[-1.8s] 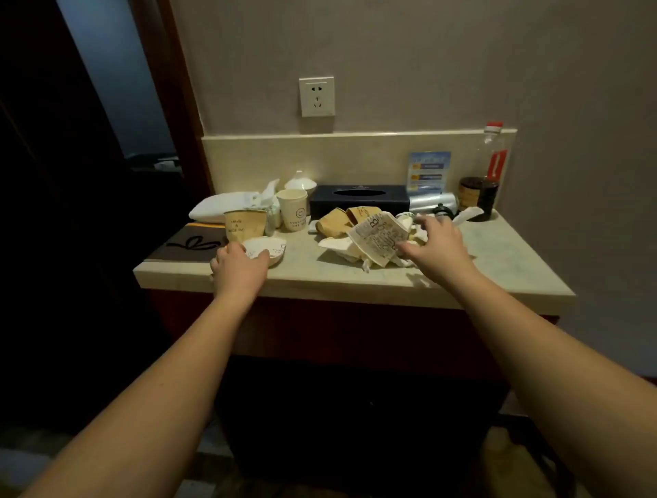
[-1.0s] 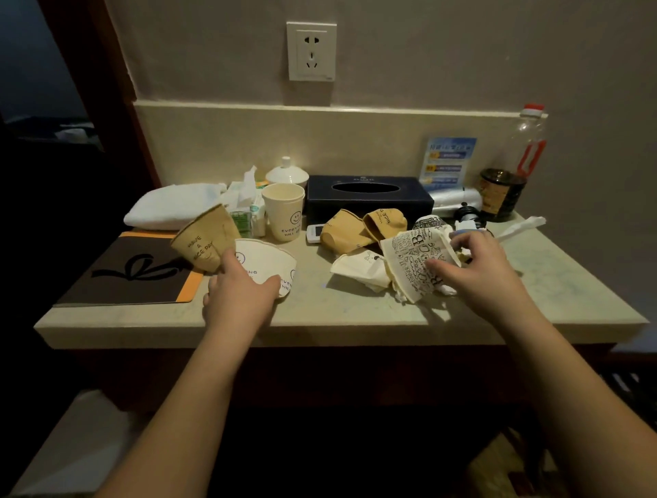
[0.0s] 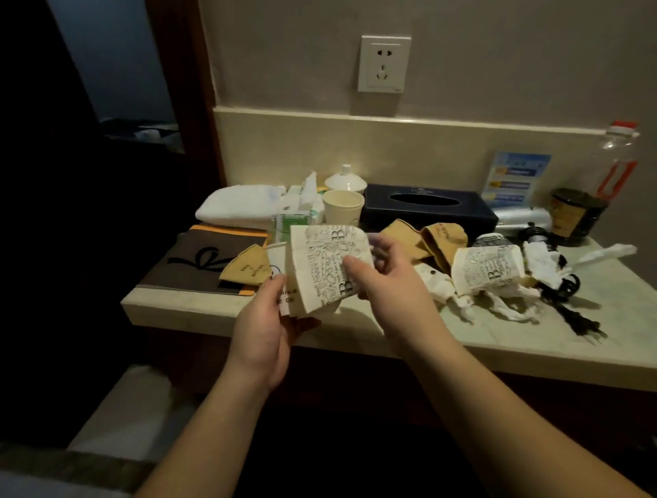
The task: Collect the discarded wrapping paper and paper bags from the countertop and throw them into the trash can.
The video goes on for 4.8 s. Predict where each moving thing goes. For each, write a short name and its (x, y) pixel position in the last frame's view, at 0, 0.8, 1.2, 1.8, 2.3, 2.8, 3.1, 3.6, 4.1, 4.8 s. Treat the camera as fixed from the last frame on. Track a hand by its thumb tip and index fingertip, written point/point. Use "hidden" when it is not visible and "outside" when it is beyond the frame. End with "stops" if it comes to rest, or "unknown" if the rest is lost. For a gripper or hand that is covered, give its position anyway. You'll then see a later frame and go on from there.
flattened white paper cup with black lettering: (326, 265) (206, 275) (234, 260) (490, 367) outside outside outside outside outside hidden
flattened brown paper cup: (247, 267) (262, 262) (333, 229) (626, 442) outside outside outside outside outside hidden
left hand: (281, 267)/(307, 258) (207, 281)/(198, 268) (236, 266)/(228, 252) (531, 389)/(520, 354) outside outside outside outside outside (549, 376)/(565, 380)
right hand: (346, 253)/(362, 233) (264, 279)/(272, 260) (331, 249)/(331, 250) (649, 461)/(655, 449) outside outside outside outside outside outside

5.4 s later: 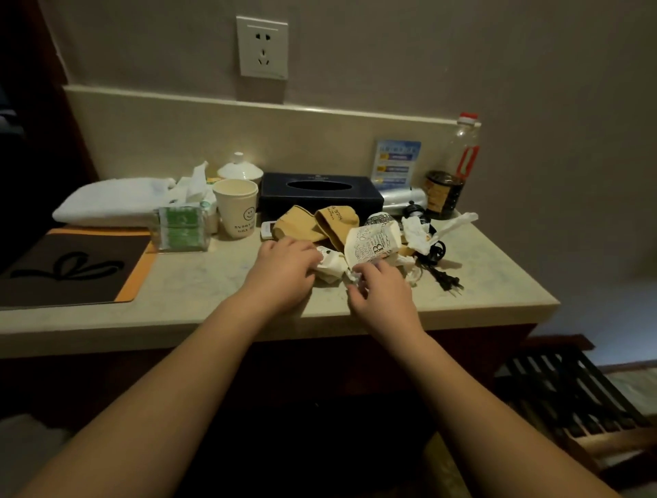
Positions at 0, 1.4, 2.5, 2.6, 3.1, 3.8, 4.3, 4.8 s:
crushed white paper cup with small logo: (328, 263) (268, 254) (260, 254) (260, 255) (262, 255) (412, 301) (571, 458) outside
crushed white paper cup with black lettering: (373, 242) (373, 242) (354, 269) (351, 269) (340, 269) (505, 325) outside outside
small twisted white tissue: (352, 276) (278, 239) (259, 240) (260, 240) (263, 242) (409, 282) (568, 443) outside
crumpled white tissue: hidden hidden (358, 249) (353, 251) (337, 245) (532, 312) outside outside
left hand: (318, 265)/(327, 248) (271, 250)/(273, 245) (254, 248)/(249, 244) (255, 246)/(250, 241) (257, 249)/(255, 244) (411, 300)/(408, 285) (574, 451)/(565, 443) outside
right hand: (349, 280)/(352, 264) (284, 264)/(277, 249) (354, 255)/(363, 259) (351, 258)/(359, 261) (338, 260)/(346, 235) (510, 324)/(514, 305) outside outside

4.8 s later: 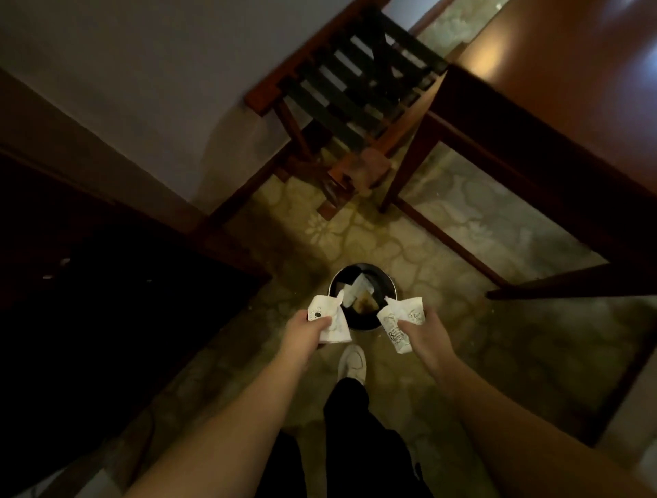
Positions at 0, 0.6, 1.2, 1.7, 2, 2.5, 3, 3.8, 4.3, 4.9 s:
crushed white paper cup with small logo: (330, 319) (346, 307) (346, 285) hidden hidden hidden hidden hidden hidden hidden
crushed white paper cup with black lettering: (400, 323) (383, 303) (363, 299) hidden hidden hidden hidden hidden hidden hidden
small twisted white tissue: (333, 307) (349, 299) hidden hidden hidden hidden hidden hidden hidden hidden
crumpled white tissue: (402, 309) (383, 292) hidden hidden hidden hidden hidden hidden hidden hidden
left hand: (329, 321)/(323, 316) (347, 307)/(341, 306) (332, 308)/(328, 307) (251, 270)/(248, 271) (11, 311)/(29, 294) unknown
right hand: (399, 322)/(410, 311) (385, 299)/(395, 294) (381, 298)/(382, 297) (317, 263)/(320, 255) (159, 268)/(164, 234) unknown

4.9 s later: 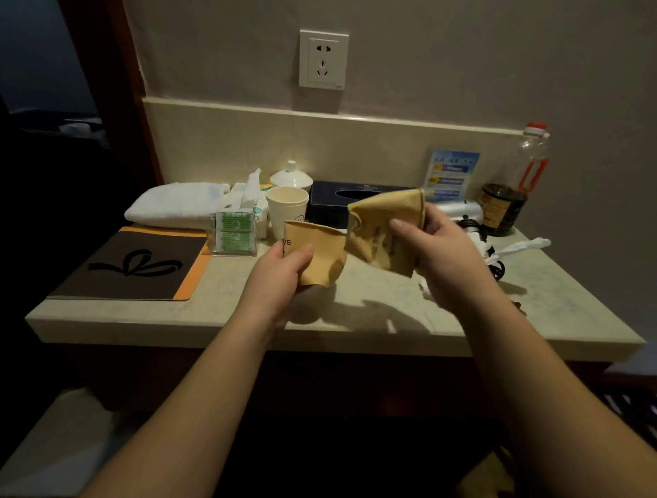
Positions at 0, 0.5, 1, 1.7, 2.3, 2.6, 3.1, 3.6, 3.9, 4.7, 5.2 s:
crushed brown paper cup: (316, 253) (347, 258) (339, 258) (357, 246) (362, 243) (368, 241) (437, 280) (623, 423) hidden hidden hidden
folded brown paper cup: (386, 231) (377, 272) (366, 276) (386, 261) (391, 259) (396, 257) (456, 298) (578, 453) outside outside outside
wad of white tissues: (473, 250) (473, 250) (473, 250) (468, 246) (496, 251) (508, 244) (566, 337) outside outside outside outside
left hand: (313, 243)/(314, 242) (381, 260)/(364, 254) (363, 264)/(358, 257) (384, 253)/(379, 250) (390, 252)/(384, 247) (396, 249)/(391, 245) (465, 296)/(463, 288) (637, 451)/(622, 430) outside outside outside
right hand: (393, 221)/(389, 208) (386, 262)/(387, 251) (470, 259)/(474, 247) (467, 251)/(470, 249) (496, 262)/(501, 256) (517, 243)/(519, 236) (564, 336)/(562, 323) outside outside outside outside

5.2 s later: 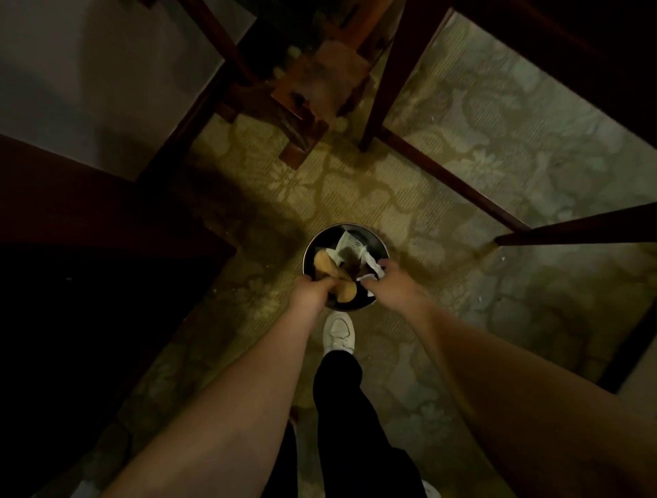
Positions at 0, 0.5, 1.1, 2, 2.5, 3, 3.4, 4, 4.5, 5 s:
folded brown paper cup: (335, 275) (334, 259) (334, 259) hidden hidden hidden hidden hidden hidden hidden
left hand: (337, 278)/(321, 280) (304, 290)/(301, 287) unknown
right hand: (364, 277)/(378, 260) (375, 293)/(371, 293) (173, 316)/(211, 273) unknown

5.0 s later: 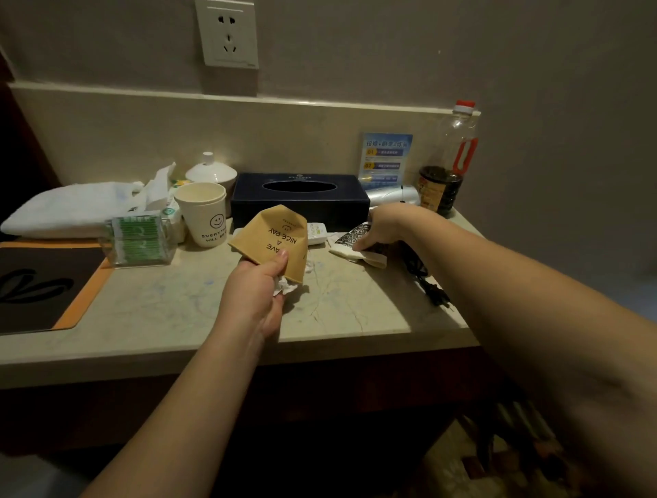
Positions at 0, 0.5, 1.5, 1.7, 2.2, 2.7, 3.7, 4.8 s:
curled white tissue: (284, 286) (272, 284) (284, 289) (290, 287) (396, 315) outside outside hidden
squashed brown paper cup: (274, 240) (262, 238) (277, 243) (285, 242) (419, 262) (606, 491) outside outside
crushed black patterned paper cup: (357, 244) (366, 236) (354, 265) (353, 265) (522, 305) outside outside outside
left hand: (285, 249)/(280, 245) (273, 249)/(264, 242) (288, 254)/(281, 246) (294, 253)/(288, 247) (417, 275)/(410, 261) outside/(589, 480) outside (609, 469)/(601, 468)
right hand: (350, 248)/(372, 233) (354, 225)/(363, 217) (341, 247)/(373, 245) (331, 249)/(357, 233) (528, 294)/(532, 276) outside outside outside

